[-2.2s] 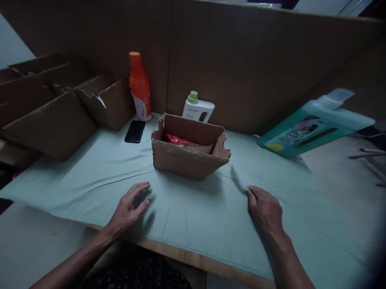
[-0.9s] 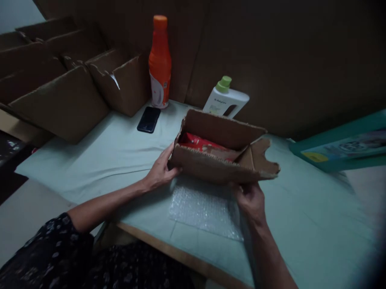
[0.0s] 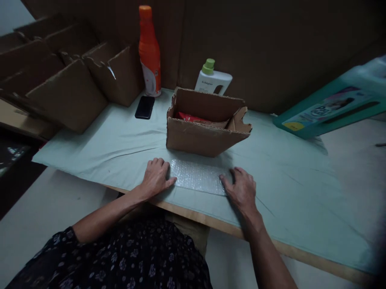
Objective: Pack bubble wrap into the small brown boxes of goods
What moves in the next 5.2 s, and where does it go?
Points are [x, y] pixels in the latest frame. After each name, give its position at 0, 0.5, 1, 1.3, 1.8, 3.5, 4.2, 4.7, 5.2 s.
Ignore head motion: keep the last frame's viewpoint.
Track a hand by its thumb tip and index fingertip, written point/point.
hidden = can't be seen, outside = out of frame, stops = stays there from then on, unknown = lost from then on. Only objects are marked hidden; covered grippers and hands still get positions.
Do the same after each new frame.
small brown box of red snack packets: [205, 126] [205, 126] [205, 126] [205, 126] [205, 126] [216, 130] [216, 131] [214, 129] [209, 140]
bubble wrap pouch: [198, 177] [181, 191] [178, 178] [178, 176] [177, 177] [199, 110] [183, 128] hidden hidden
left hand: [174, 177]/[170, 171] [170, 163]/[177, 154] [167, 194]/[174, 182] [168, 188]/[172, 172] [168, 186]/[173, 173] [173, 135]/[179, 135] [173, 134]/[180, 131] [173, 144]/[167, 121] [176, 157]/[169, 134]
right hand: [225, 176]/[229, 173] [190, 222]/[190, 205] [189, 212]/[190, 192] [183, 202]/[177, 193] [180, 192]/[178, 184] [203, 116]/[206, 117] [185, 132]/[192, 133] [226, 151]/[232, 147] [217, 163]/[220, 165]

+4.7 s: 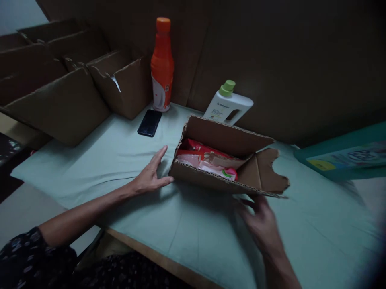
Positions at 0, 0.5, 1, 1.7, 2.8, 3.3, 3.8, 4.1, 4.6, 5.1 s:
small brown box of red snack packets: [224, 161] [219, 178] [153, 158] [114, 145] [78, 112] stops
folded bubble wrap bunch: hidden hidden [228, 148] [228, 148] [228, 148] [228, 148] [229, 150] [240, 167] [187, 113] [184, 111]
left hand: [174, 177]/[170, 146] [176, 201]/[170, 165] [118, 184]/[113, 166] [86, 189]/[91, 167] [116, 174]/[120, 167] [141, 193]/[145, 185] [141, 194]/[144, 186] [141, 192]/[146, 186] [140, 195]/[144, 188] [139, 190]/[144, 187]
right hand: [240, 196]/[245, 188] [229, 215]/[231, 213] [170, 185]/[173, 180] [138, 184]/[140, 167] [124, 165]/[118, 157] [269, 172]/[262, 172] [217, 146]/[224, 135] [236, 155]/[235, 158] [191, 108]/[196, 101] [183, 132]/[184, 122]

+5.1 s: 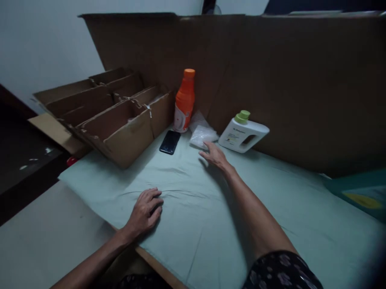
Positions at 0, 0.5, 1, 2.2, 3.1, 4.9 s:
bubble wrap pouch: [128, 121] [128, 121] [128, 121] [158, 126] [131, 153] [131, 153]
curled bubble wrap piece: [152, 100] [152, 100] [152, 100] [152, 100] [149, 96] [174, 121]
left hand: [157, 205]/[162, 202] [127, 174]/[120, 161] [129, 176]/[129, 169] [166, 168]/[169, 168] [167, 169]/[170, 169] [168, 166]/[173, 164]
right hand: [199, 153]/[200, 143] [209, 207]/[208, 197] [206, 199]/[205, 194] [174, 109]/[181, 113] [154, 89]/[160, 91] [143, 88]/[146, 91]

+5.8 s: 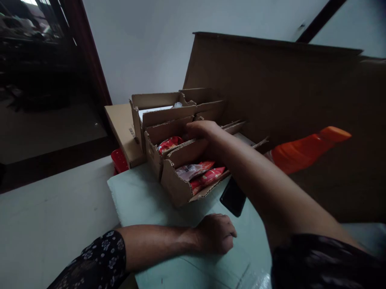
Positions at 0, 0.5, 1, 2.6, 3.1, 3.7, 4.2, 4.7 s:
folded bubble wrap piece: [241, 140] [285, 142] [290, 205] stops
crumpled bubble wrap piece: hidden hidden hidden hidden hidden [224, 94] [326, 219] [328, 220]
left hand: [230, 241]/[236, 241] [226, 243]/[234, 246] [231, 244]/[235, 244] [233, 249]/[237, 246] unknown
right hand: [191, 140]/[187, 139] [295, 141]/[294, 141] unknown

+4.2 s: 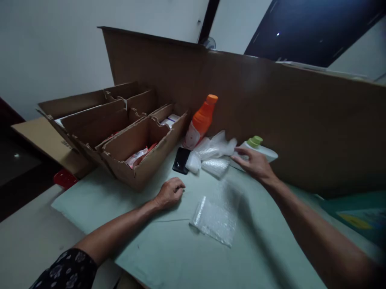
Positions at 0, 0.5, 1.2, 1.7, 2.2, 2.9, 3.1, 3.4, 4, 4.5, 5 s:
bubble wrap pouch: [213, 221] [213, 221] [213, 221] [211, 223] [197, 221] [246, 175] [247, 162] [222, 157] stops
small bubble wrap roll: [194, 163] [194, 163] [207, 164] [200, 166] stops
flat bubble wrap sheet: [232, 197] [232, 197] [232, 197] [227, 196] [250, 175] [243, 195] [248, 182] [227, 179] stops
left hand: [179, 189]/[184, 190] [191, 175]/[190, 162] [211, 172]/[207, 163] [200, 216]/[194, 215] [189, 215]/[182, 202] [236, 177]/[240, 173] [240, 152]/[245, 138] [229, 169]/[225, 157] outside/[278, 257] [231, 228]/[225, 220] [140, 167]/[139, 157]
right hand: [231, 154]/[232, 151] [257, 239]/[250, 235] [256, 245]/[247, 238] [236, 223]/[227, 217] [263, 170]/[261, 173] [241, 212]/[233, 207] [239, 214]/[232, 209] [238, 214]/[230, 210] [222, 221]/[216, 211] [203, 203]/[198, 198] [188, 202]/[186, 195]

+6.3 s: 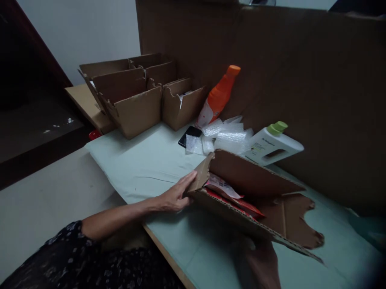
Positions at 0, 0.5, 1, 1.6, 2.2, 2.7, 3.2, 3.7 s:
small brown box of red snack packets: [250, 201] [245, 191] [239, 188] [233, 185] [232, 187] [222, 189] [213, 191] [204, 194]
bubble wrap pouch: [230, 142] [230, 142] [234, 136] [333, 252] [309, 259] stops
small bubble wrap roll: [207, 145] [207, 145] [207, 145] [207, 145] [207, 145] [207, 145] [277, 184] outside
left hand: [192, 201]/[196, 172] [193, 190]/[197, 168] unknown
right hand: [236, 226]/[242, 226] [244, 225]/[244, 224] [250, 145]/[245, 145] [333, 232]/[324, 234] [254, 229]/[247, 212] [226, 165]/[219, 158] [289, 198]/[283, 190] unknown

